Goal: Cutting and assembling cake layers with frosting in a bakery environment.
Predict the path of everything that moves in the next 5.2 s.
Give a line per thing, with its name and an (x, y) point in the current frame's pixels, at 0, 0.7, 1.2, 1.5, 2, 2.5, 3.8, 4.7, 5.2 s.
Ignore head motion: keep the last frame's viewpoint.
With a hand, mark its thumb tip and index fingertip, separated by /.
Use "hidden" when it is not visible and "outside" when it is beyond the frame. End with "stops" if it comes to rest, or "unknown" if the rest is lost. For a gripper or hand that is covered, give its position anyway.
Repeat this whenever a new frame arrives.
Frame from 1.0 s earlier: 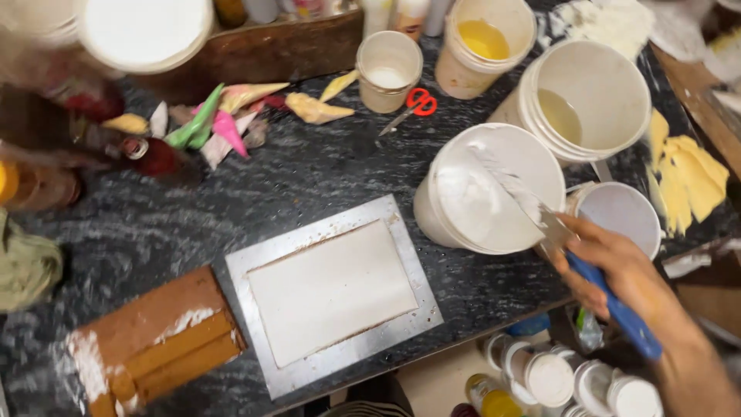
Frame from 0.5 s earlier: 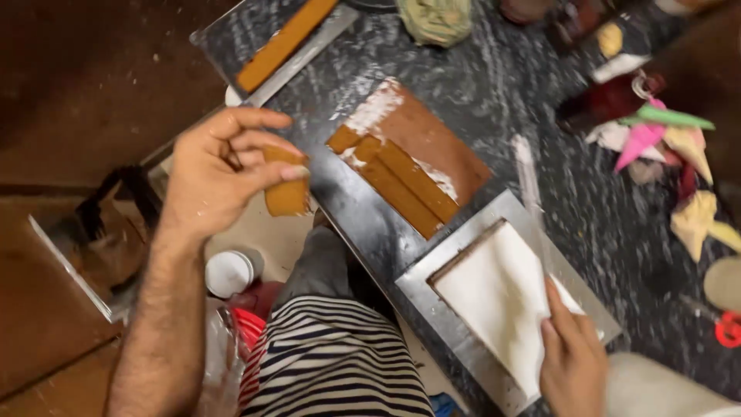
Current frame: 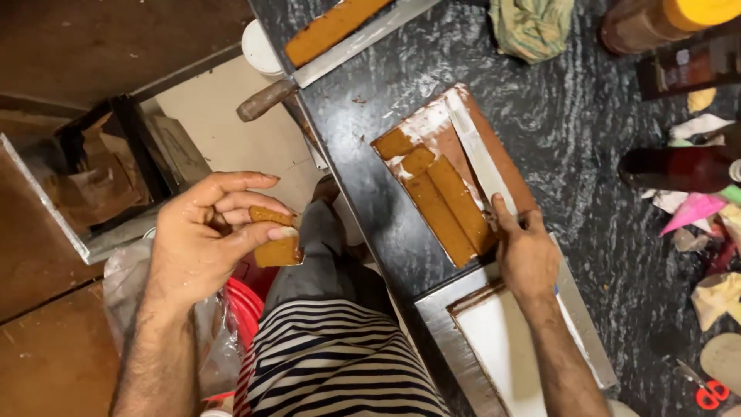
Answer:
blue-handled palette knife: (496, 191) (584, 165) (595, 142) stops
narrow sponge cake strip: (276, 237) (318, 217) (415, 157) (423, 177) (365, 209) (381, 220) (464, 97) (436, 115) (436, 115)
left hand: (277, 229)/(272, 183) (321, 193)/(324, 157) (424, 140)/(436, 111) (422, 130)/(437, 120) (345, 199)/(340, 176) (357, 207)/(359, 201) (452, 155)/(465, 80) (440, 124)/(441, 75) (429, 129)/(436, 109)
right hand: (504, 235)/(492, 202) (578, 198)/(577, 168) (442, 161)/(465, 129) (409, 170)/(444, 133) (372, 216)/(367, 190) (399, 221)/(406, 203) (475, 86)/(475, 73) (515, 204)/(542, 190) (492, 202)/(512, 189)

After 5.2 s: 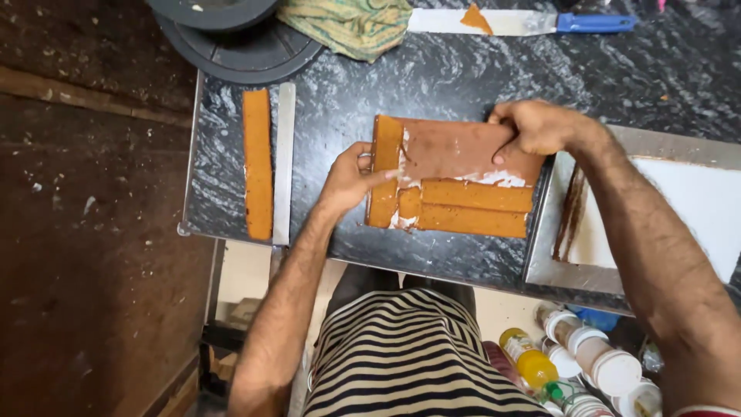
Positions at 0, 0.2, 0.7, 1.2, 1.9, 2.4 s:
narrow sponge cake strip: (387, 153) (382, 137) hidden hidden hidden hidden
large rectangular sponge cake layer: (455, 176) (459, 154) (432, 180) (438, 179) (730, 261) (707, 235)
left hand: (394, 172)/(382, 149) (386, 172)/(377, 140) (346, 192)/(326, 160) (372, 169)/(362, 150) (622, 242)/(609, 224) (615, 220)/(582, 203)
right hand: (497, 164)/(499, 133) (525, 178)/(531, 141) (500, 208)/(524, 183) (491, 176)/(494, 158) outside outside

